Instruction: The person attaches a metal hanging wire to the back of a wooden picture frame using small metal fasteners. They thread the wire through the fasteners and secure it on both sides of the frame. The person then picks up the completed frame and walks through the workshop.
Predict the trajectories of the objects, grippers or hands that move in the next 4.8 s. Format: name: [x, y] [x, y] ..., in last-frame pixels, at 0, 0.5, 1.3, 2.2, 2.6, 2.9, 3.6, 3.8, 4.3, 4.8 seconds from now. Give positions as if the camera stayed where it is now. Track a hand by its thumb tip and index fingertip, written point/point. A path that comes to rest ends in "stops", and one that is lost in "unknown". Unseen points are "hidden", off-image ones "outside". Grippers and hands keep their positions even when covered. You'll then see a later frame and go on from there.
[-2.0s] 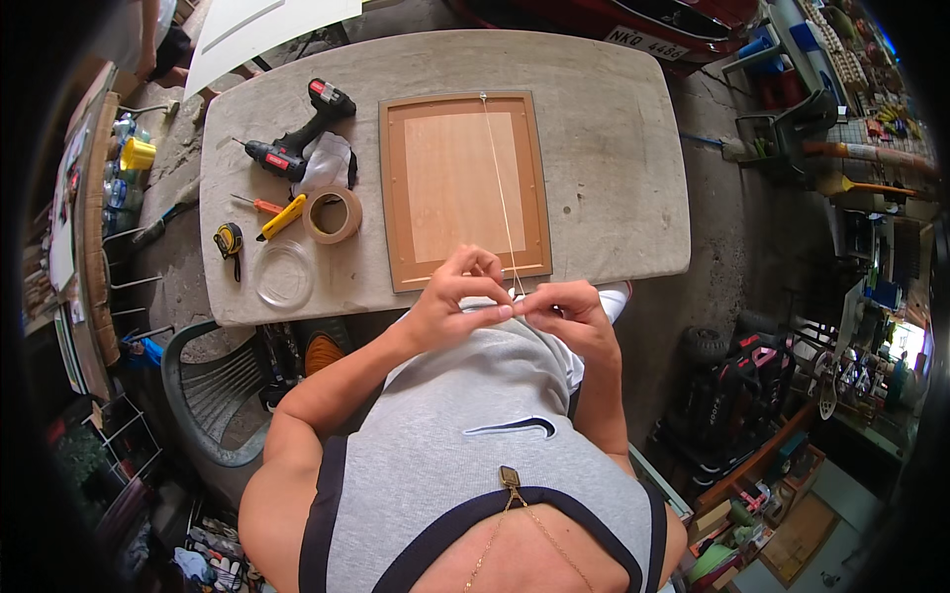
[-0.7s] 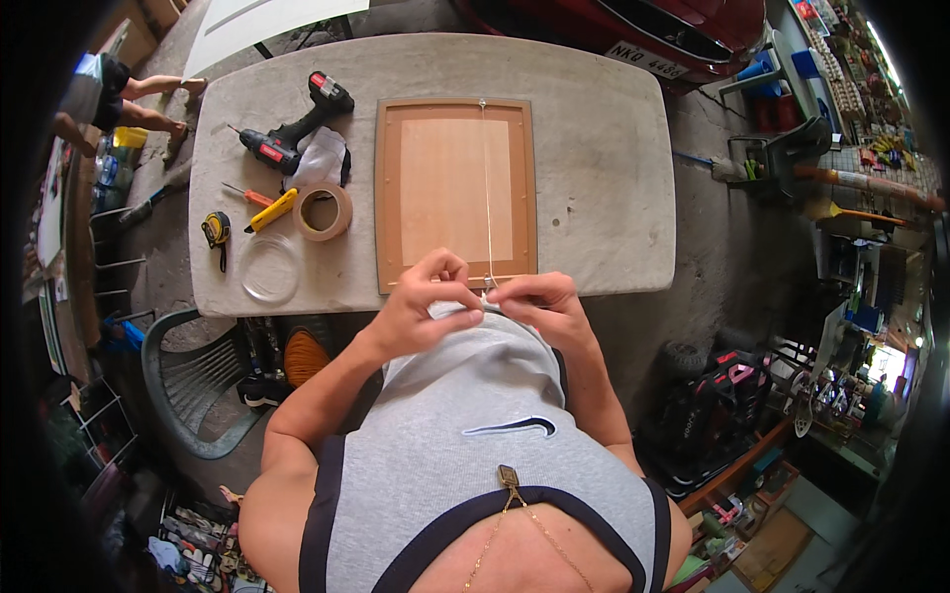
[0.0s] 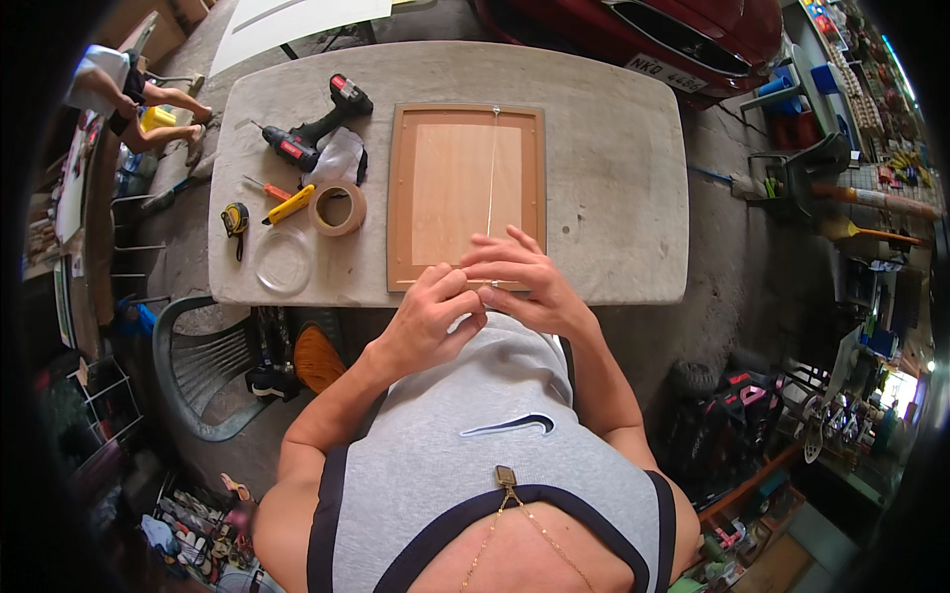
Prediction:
thin metal hanging wire: [491, 200] [531, 198] [532, 223] [536, 227] [540, 219] [541, 215] [538, 217] [539, 217] [522, 219] [495, 229]
left hand: [479, 319]/[476, 316] [475, 271]/[472, 264] [491, 272]/[483, 265] [493, 285]/[482, 282] [493, 285]/[483, 282] [493, 286]/[484, 282] [494, 285]/[484, 282] [494, 286]/[485, 285] [480, 272]/[478, 274] [483, 264]/[474, 267]
right hand: [478, 292]/[468, 274] [502, 282]/[498, 278] [510, 263]/[505, 263] [507, 275]/[504, 274] [509, 272]/[511, 272] [508, 270]/[509, 270] [501, 278]/[503, 277] [500, 278]/[497, 279] [494, 276]/[488, 270] [489, 235]/[484, 240]

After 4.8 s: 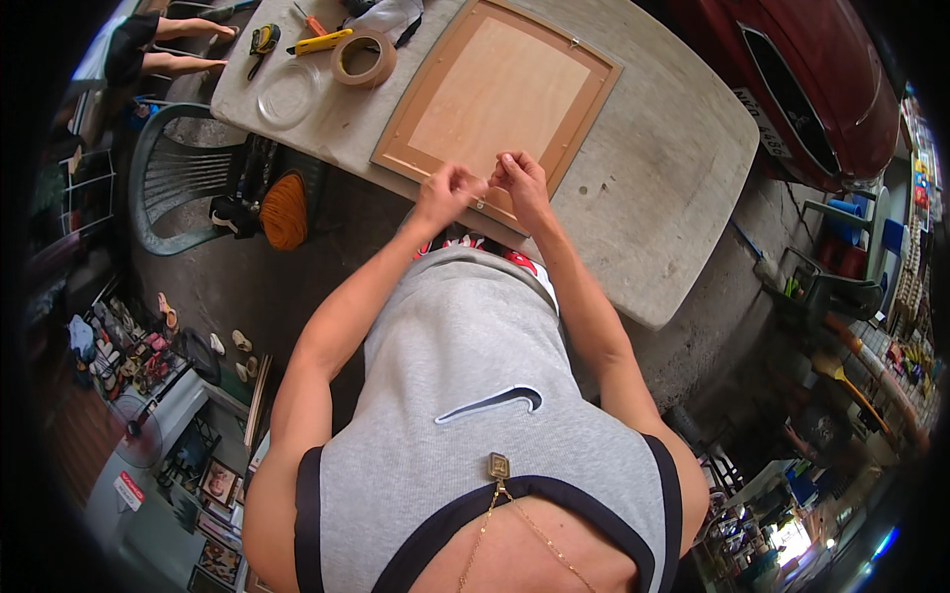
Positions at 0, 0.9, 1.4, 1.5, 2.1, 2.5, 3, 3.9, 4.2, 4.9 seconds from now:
thin metal hanging wire: [512, 151] [533, 140] [509, 163] [499, 167] [500, 176] [491, 179] [498, 207] [527, 181] [525, 187] [498, 179]
left hand: [481, 179]/[471, 178] [489, 198]/[480, 196] [485, 198]/[477, 195] [484, 197]/[475, 195] [488, 196]/[482, 197] [483, 190]/[478, 193] [483, 199]/[488, 193] [478, 208]/[482, 201] [482, 204]/[485, 197] [490, 180]/[493, 173]
right hand: [504, 155]/[496, 158] [535, 143]/[526, 147] [508, 175]/[512, 176] [501, 177]/[505, 179] [508, 178]/[504, 181] [492, 190]/[495, 188] [534, 214]/[527, 213] [550, 151]/[543, 154] [556, 156]/[550, 157] [502, 181]/[493, 177]

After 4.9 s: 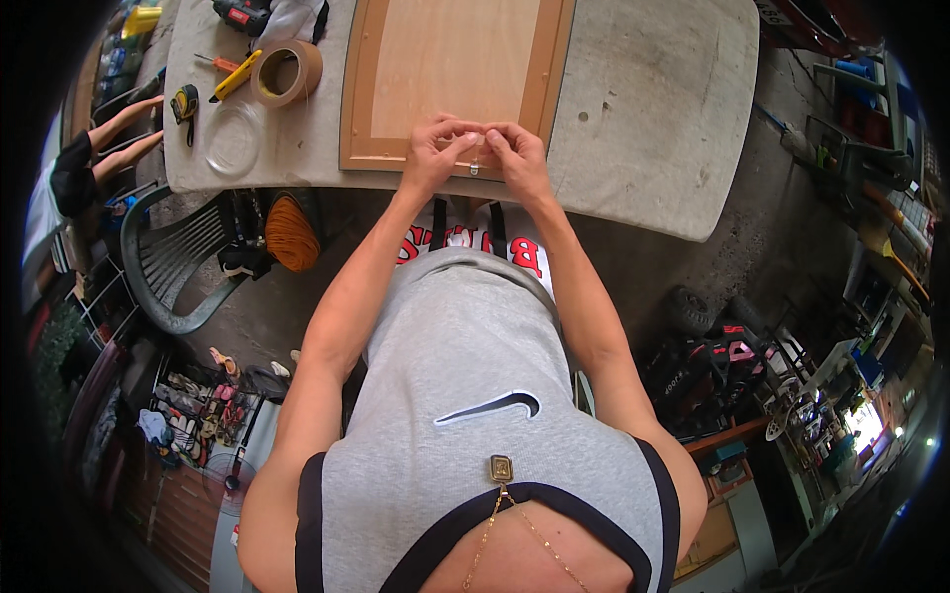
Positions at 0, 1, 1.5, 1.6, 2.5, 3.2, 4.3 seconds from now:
thin metal hanging wire: [482, 133] [496, 146] [489, 166] [490, 167] [494, 167] [492, 164] [489, 145]
left hand: [474, 138]/[475, 130] [479, 167]/[477, 162] [472, 170]/[464, 158] [473, 172]/[464, 161] [481, 185]/[473, 161] [483, 171]/[474, 160] [467, 161]/[463, 153]
right hand: [488, 135]/[477, 132] [518, 115]/[508, 124] [496, 180]/[500, 182] [496, 181]/[503, 182] [503, 172]/[511, 176] [505, 163]/[513, 165] [510, 141]/[514, 138]

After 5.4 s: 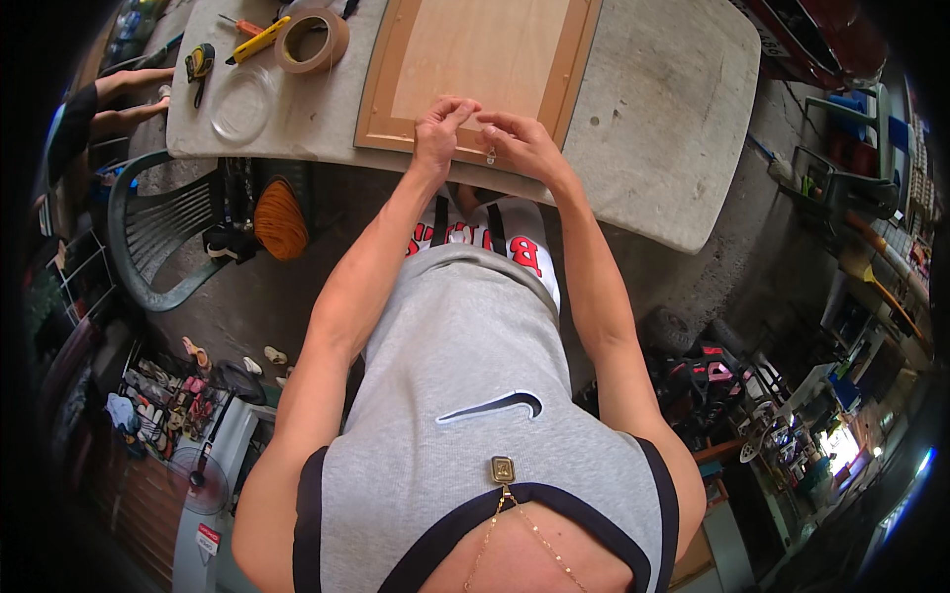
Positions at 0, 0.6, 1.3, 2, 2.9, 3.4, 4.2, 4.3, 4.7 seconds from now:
thin metal hanging wire: [482, 122] [487, 137] [498, 125] [502, 143] [493, 144] [525, 138] [534, 139] [530, 141] [517, 140]
left hand: [468, 104]/[477, 107] [505, 152]/[485, 149] [505, 157]/[488, 160] [493, 146]/[485, 149] [488, 145]/[485, 140] [511, 149]/[515, 147] [510, 145]/[502, 149] [511, 146]/[502, 148] [502, 154]/[499, 152]
right hand: [485, 132]/[481, 121] [495, 100]/[486, 106] [491, 75]/[488, 85] [517, 127]/[520, 131] [502, 148]/[497, 139] [549, 118]/[544, 127] [568, 109]/[564, 116] [562, 111]/[559, 119] [542, 118]/[536, 126]

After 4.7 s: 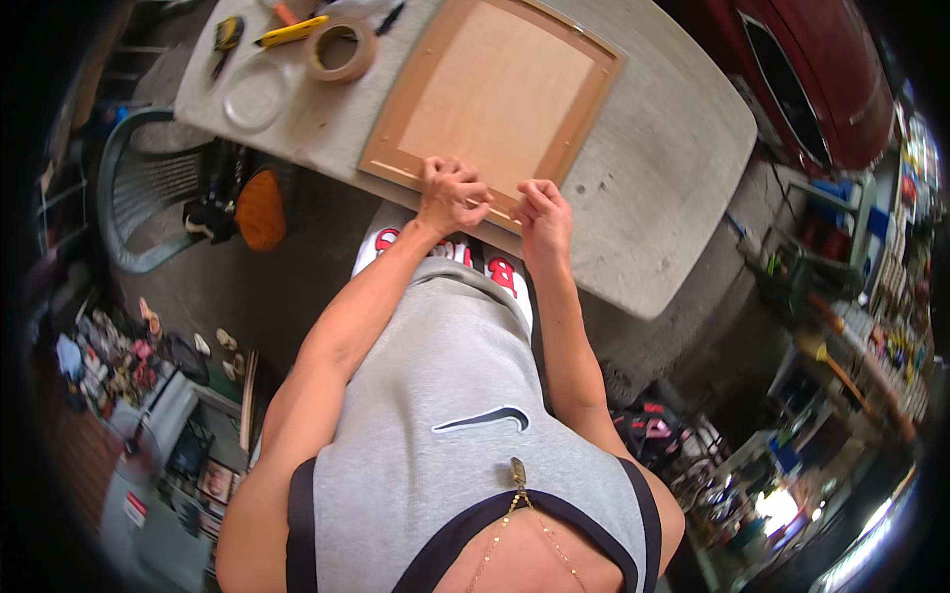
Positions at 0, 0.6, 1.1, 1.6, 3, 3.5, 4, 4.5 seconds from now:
thin metal hanging wire: [505, 196] [509, 188] [504, 194] [521, 194] [495, 198] [474, 202] [474, 200] [485, 211]
left hand: [488, 205]/[485, 202] [488, 201]/[481, 197] [508, 180]/[506, 183] [475, 209]/[478, 205] [474, 192]/[473, 197] [464, 194]/[463, 194] [467, 190]/[467, 189] [465, 203]/[477, 198]
right hand: [533, 182]/[525, 187] [544, 168]/[532, 158] [499, 201]/[494, 203] [505, 210]/[492, 206] [516, 203]/[509, 202] [483, 211]/[484, 211] [480, 209]/[481, 212] [524, 206]/[515, 207]

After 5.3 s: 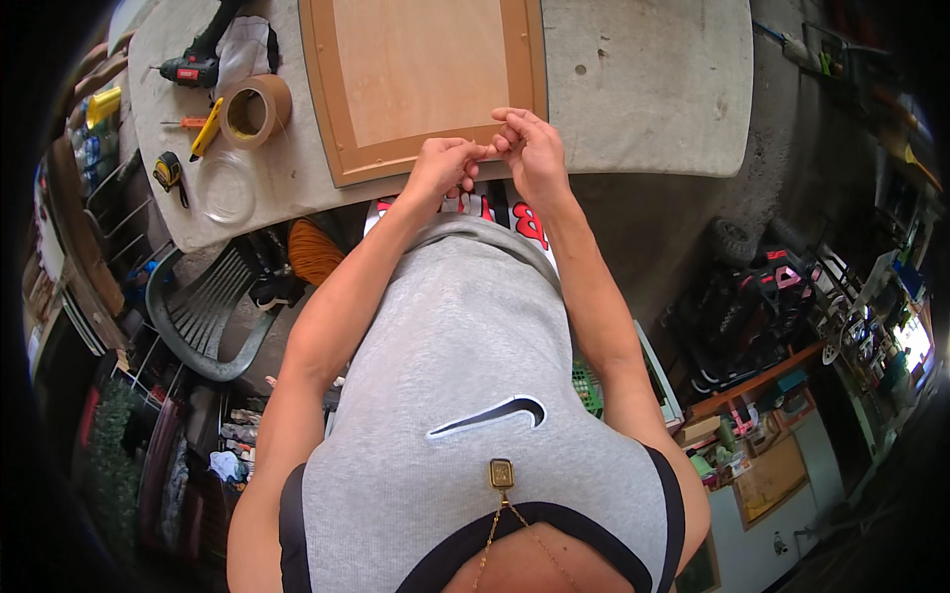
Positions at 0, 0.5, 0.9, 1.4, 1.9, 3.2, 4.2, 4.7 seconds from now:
thin metal hanging wire: [494, 144] [473, 137] [469, 133] [467, 130] [459, 131] [487, 125] [478, 140] [470, 134]
left hand: [481, 143]/[481, 162] [464, 143]/[460, 140] [459, 140]/[461, 134] [462, 147]/[459, 140] [406, 124]/[419, 129] [468, 126]/[472, 135] [465, 132]/[464, 134] [461, 121]/[456, 126]
right hand: [507, 111]/[495, 112] [481, 139]/[481, 134] [476, 141]/[476, 137] [478, 134]/[477, 128] [477, 145]/[478, 141] [513, 122]/[505, 116] [482, 147]/[487, 149] [472, 146]/[477, 152]

